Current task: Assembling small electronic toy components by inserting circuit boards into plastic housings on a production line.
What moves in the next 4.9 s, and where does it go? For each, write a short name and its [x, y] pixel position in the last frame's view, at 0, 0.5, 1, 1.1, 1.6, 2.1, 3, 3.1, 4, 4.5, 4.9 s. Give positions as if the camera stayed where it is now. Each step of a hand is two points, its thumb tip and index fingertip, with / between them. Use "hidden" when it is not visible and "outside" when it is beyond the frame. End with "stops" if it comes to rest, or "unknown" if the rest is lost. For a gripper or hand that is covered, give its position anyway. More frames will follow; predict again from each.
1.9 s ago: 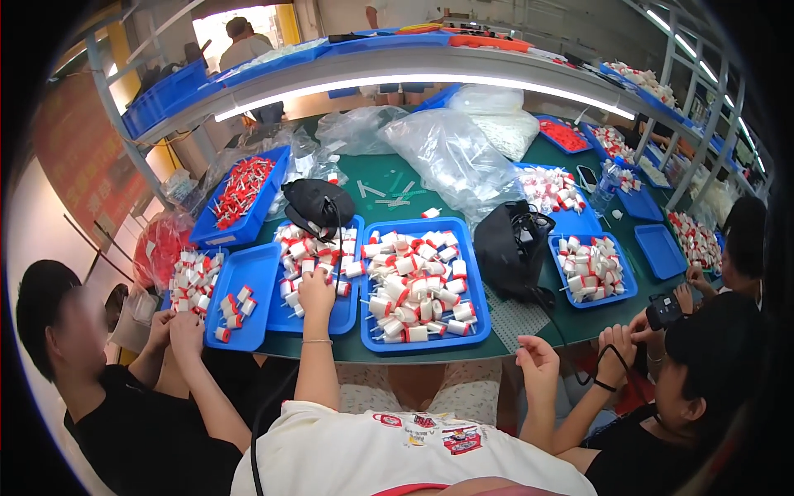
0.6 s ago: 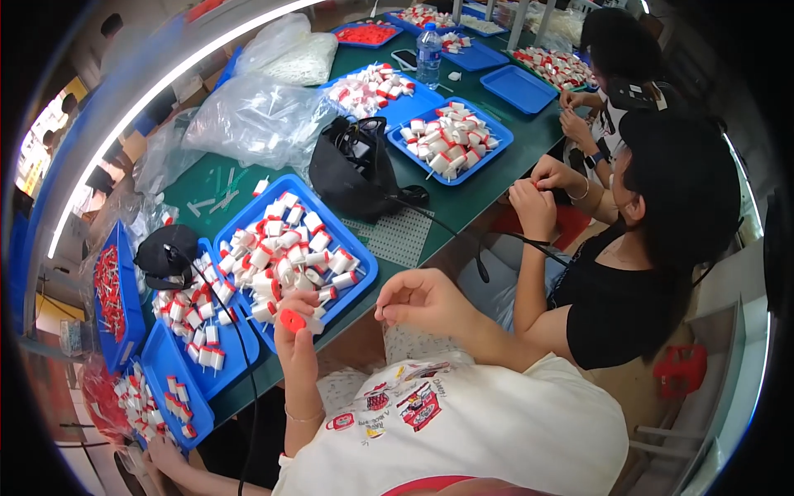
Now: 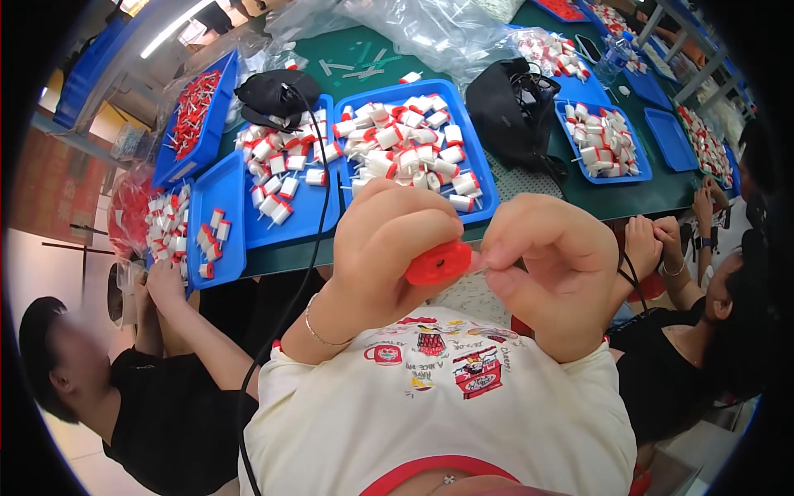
white charger plug with red cap: [437, 263] [433, 251] [412, 224] [405, 221] [414, 221] [448, 251] [444, 249] [443, 250] [438, 261] [445, 247] [449, 245]
tiny green circuit board: hidden [459, 256] [454, 238] [455, 233] [458, 233] [470, 252] [467, 251] [467, 251] [458, 262] [467, 249] hidden
left hand: [470, 268]/[457, 222] [458, 270]/[453, 204] [459, 255]/[438, 212] [457, 250]/[433, 208] [458, 250]/[428, 196] [475, 280]/[453, 223] [461, 273]/[457, 221] [459, 273]/[456, 221] [460, 299]/[460, 238] [465, 273]/[461, 219] [469, 267]/[468, 215]
right hand: [488, 271]/[491, 257] [470, 259]/[469, 245] [472, 244]/[458, 231] [469, 240]/[459, 225] [472, 241]/[469, 225] [483, 259]/[483, 243] [484, 249]/[487, 239] [484, 249]/[486, 239] [478, 259]/[473, 247] [480, 256]/[479, 239] [485, 246]/[484, 234]

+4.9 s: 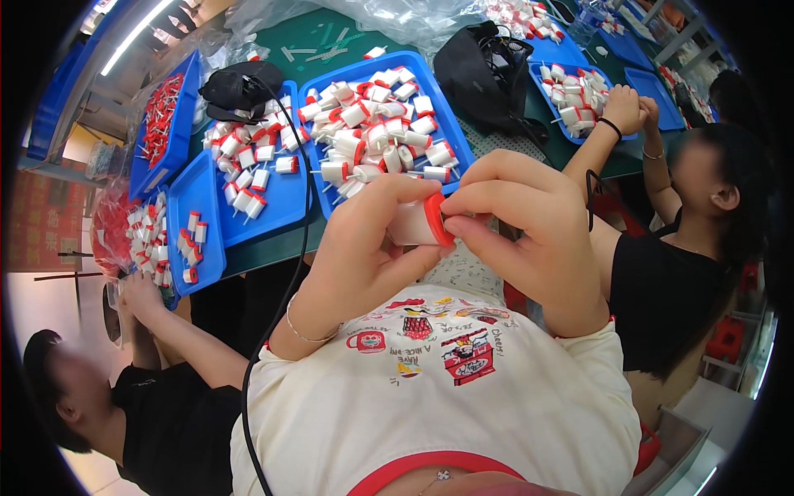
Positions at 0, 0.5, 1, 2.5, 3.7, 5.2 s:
white charger plug with red cap: [421, 222] [426, 211] [430, 205] [437, 231] [452, 253] [448, 256]
left hand: [446, 244]/[438, 188] [444, 232]/[433, 178] [453, 230]/[444, 185] [466, 265]/[454, 194] [460, 271]/[467, 221] [455, 275]/[462, 224]
right hand: [460, 219]/[456, 206] [459, 213]/[453, 196] [463, 213]/[465, 196] [471, 238]/[475, 217] [479, 267]/[488, 248] [488, 274]/[483, 244]

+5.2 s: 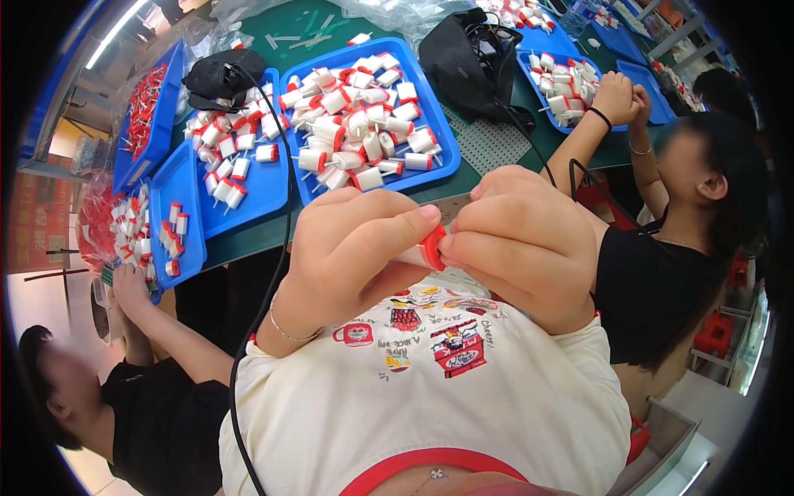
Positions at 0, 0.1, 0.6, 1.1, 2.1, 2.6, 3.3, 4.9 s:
white charger plug with red cap: [423, 249] [423, 246] [414, 254] [417, 245] [418, 248] [417, 255] [415, 255] [406, 112]
left hand: [432, 268]/[437, 216] [430, 263]/[438, 213] [451, 268]/[412, 238] [439, 261]/[417, 209] [447, 281]/[414, 217] [453, 299]/[417, 220] [451, 271]/[415, 226] [419, 121]/[400, 97]
right hand: [465, 268]/[458, 237] [456, 261]/[454, 238] [438, 273]/[447, 246] [433, 277]/[450, 245] [440, 309]/[448, 253] [453, 319]/[447, 260] [454, 337]/[439, 250] [473, 142]/[473, 142]

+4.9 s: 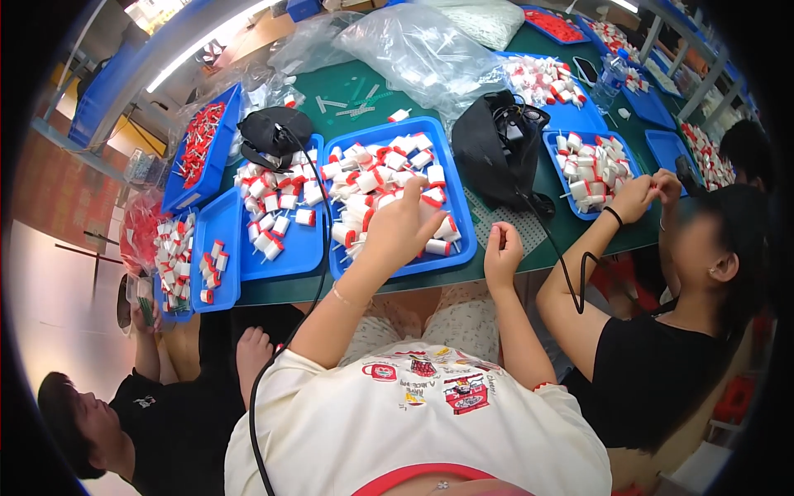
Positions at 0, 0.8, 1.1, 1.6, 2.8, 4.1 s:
white charger plug with red cap: [280, 226] [280, 228] [282, 221] [279, 219] [321, 264] [343, 255]
left hand: [440, 209]/[425, 185] [288, 230]/[274, 218] [289, 225]/[276, 214] [286, 219]/[272, 210] [340, 266]/[320, 255] [359, 260]/[343, 246]
right hand: [494, 227]/[494, 226] [514, 235]/[518, 229] [496, 258]/[515, 235] [493, 233]/[497, 215] [481, 213]/[485, 204] [483, 212]/[487, 208]

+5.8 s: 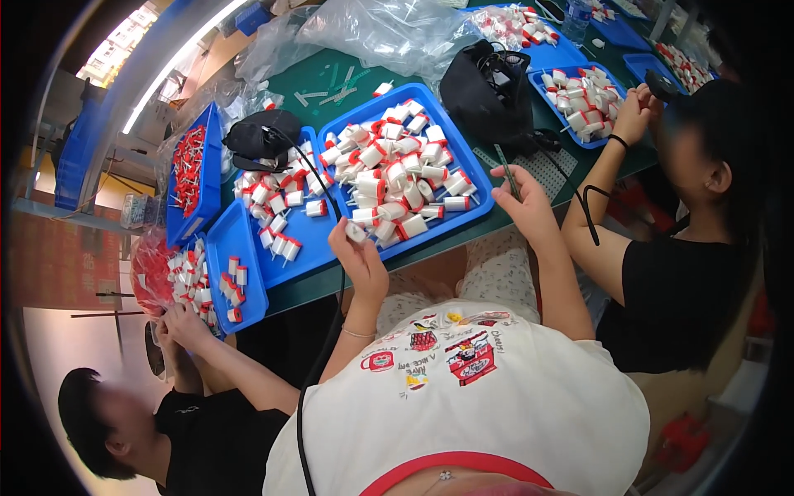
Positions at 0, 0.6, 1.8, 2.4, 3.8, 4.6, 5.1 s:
white charger plug with red cap: [357, 232] [382, 246] [410, 282] [436, 301] [383, 286] [403, 290] [417, 297]
strip of green circuit boards: [507, 172] [471, 252] [457, 272] [475, 278] [485, 255] [441, 264] [455, 289]
left hand: [365, 239]/[342, 218] [369, 266]/[378, 204] [434, 289]/[403, 268] [445, 299]/[421, 302] [443, 307]/[403, 256] [437, 290]/[414, 258] [442, 305]/[431, 263]
right hand: [494, 191]/[490, 179] [450, 283]/[439, 234] [442, 295]/[457, 262] [438, 324]/[460, 278] [490, 245]/[489, 233] [457, 267]/[450, 259] [452, 297]/[452, 281]

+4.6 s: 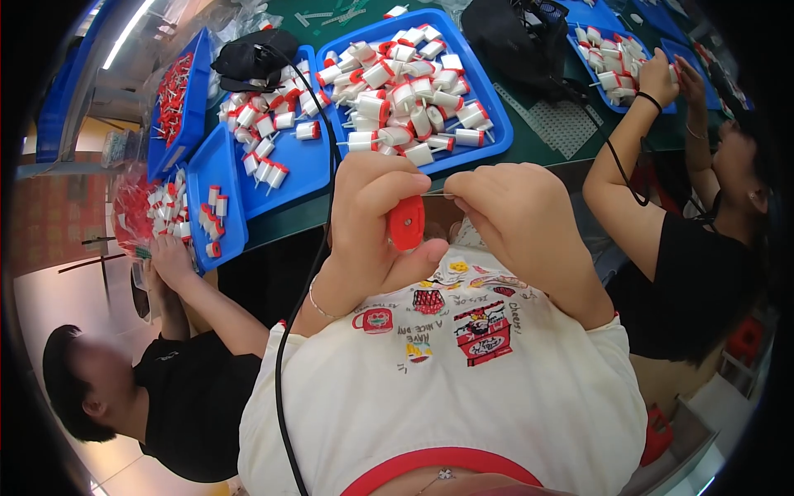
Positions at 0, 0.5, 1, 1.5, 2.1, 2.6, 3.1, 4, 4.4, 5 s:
white charger plug with red cap: [406, 223] [422, 234] [421, 234] [425, 257] [424, 253] [430, 259] [428, 256] [432, 244] [434, 239] [420, 229]
strip of green circuit boards: [452, 198] [472, 230] [475, 229] [481, 245] [477, 242] [441, 252] [451, 242] hidden hidden [467, 249]
left hand: [446, 229]/[425, 184] [450, 248]/[445, 192] [461, 263]/[442, 187] [464, 292]/[453, 212] [463, 278]/[448, 207] [463, 265]/[455, 214] [447, 248]/[451, 213] [446, 242]/[457, 222] [435, 235]/[436, 216] [436, 220]/[427, 197]
right hand: [470, 203]/[463, 193] [467, 239]/[469, 219] [472, 251]/[452, 229] [472, 277]/[450, 259] [466, 279]/[447, 251] [468, 269]/[462, 247] [463, 250]/[467, 228] [470, 241]/[477, 239] [460, 239]/[473, 234] [464, 261]/[444, 230]

